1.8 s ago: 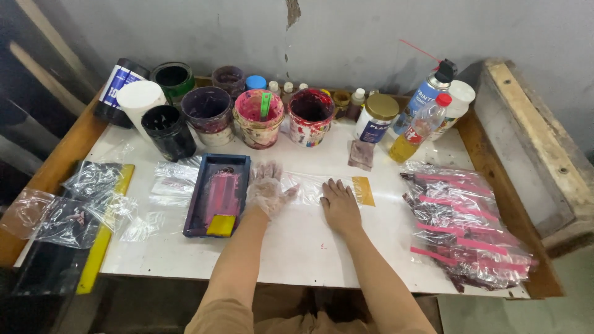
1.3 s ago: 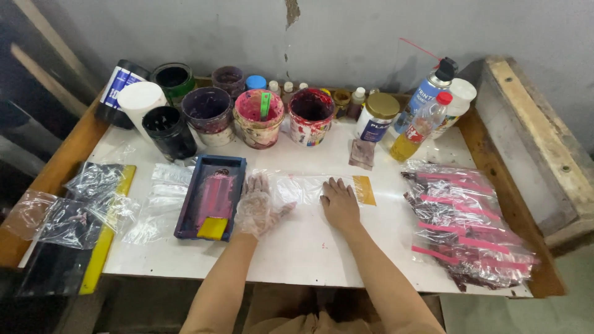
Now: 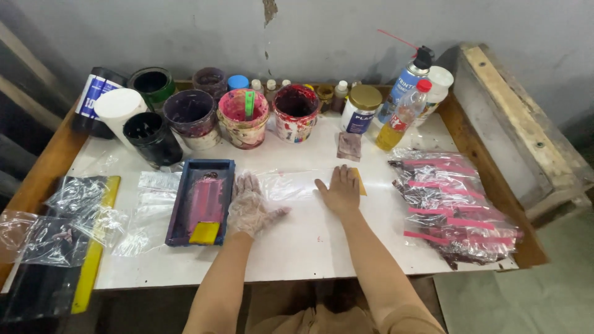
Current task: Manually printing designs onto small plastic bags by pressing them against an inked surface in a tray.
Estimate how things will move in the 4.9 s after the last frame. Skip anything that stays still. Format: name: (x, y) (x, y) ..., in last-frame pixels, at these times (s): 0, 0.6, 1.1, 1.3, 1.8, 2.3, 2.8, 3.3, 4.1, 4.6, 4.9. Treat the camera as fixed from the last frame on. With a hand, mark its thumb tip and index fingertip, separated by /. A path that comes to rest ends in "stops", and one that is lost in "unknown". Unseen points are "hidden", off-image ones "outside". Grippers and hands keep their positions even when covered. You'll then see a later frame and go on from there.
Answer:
blue screen printing frame: (201, 202) (201, 202) (201, 202) (201, 202) (201, 202) (205, 209) (206, 206) (296, 184) (332, 180) stops
small yellow squeegee: (204, 233) (204, 233) (204, 233) (204, 233) (204, 233) (204, 233) (214, 236) (303, 216) (338, 208) stops
left hand: (291, 211)/(255, 177) (291, 197)/(288, 176) (302, 195)/(281, 172) (305, 196)/(273, 170) (250, 198)/(239, 202) (173, 200)/(164, 210) (188, 211)/(179, 218) (278, 197)/(268, 195) (310, 199)/(302, 192) (307, 198)/(299, 190) (312, 201)/(303, 191)
right hand: (316, 177)/(337, 170) (283, 191)/(292, 176) (321, 182)/(338, 169) (326, 185)/(346, 171) (312, 184)/(318, 172) (228, 216)/(235, 208) (224, 231)/(229, 209) (312, 210)/(317, 190) (351, 201)/(354, 189) stops

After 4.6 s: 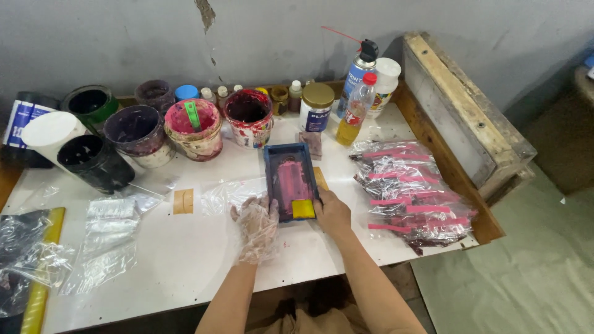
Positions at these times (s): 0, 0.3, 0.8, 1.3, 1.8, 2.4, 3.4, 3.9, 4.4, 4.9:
small yellow squeegee: (303, 209) (305, 209) (310, 213) (310, 213) (309, 214) (305, 202) (299, 199) (303, 170) (296, 169) (293, 167)
left hand: (274, 202)/(266, 195) (279, 204)/(269, 196) (283, 207)/(273, 199) (287, 207)/(275, 201) (291, 217)/(265, 174) (288, 208)/(282, 182) (300, 216)/(272, 184) (312, 220)/(270, 186) stops
right hand: (315, 200)/(316, 188) (317, 201)/(318, 190) (322, 204)/(323, 191) (323, 205)/(325, 194) (310, 227)/(310, 206) (312, 203)/(310, 201) (297, 200)/(302, 205) (308, 169)/(308, 165) (302, 168)/(300, 165) (299, 165)/(297, 164)

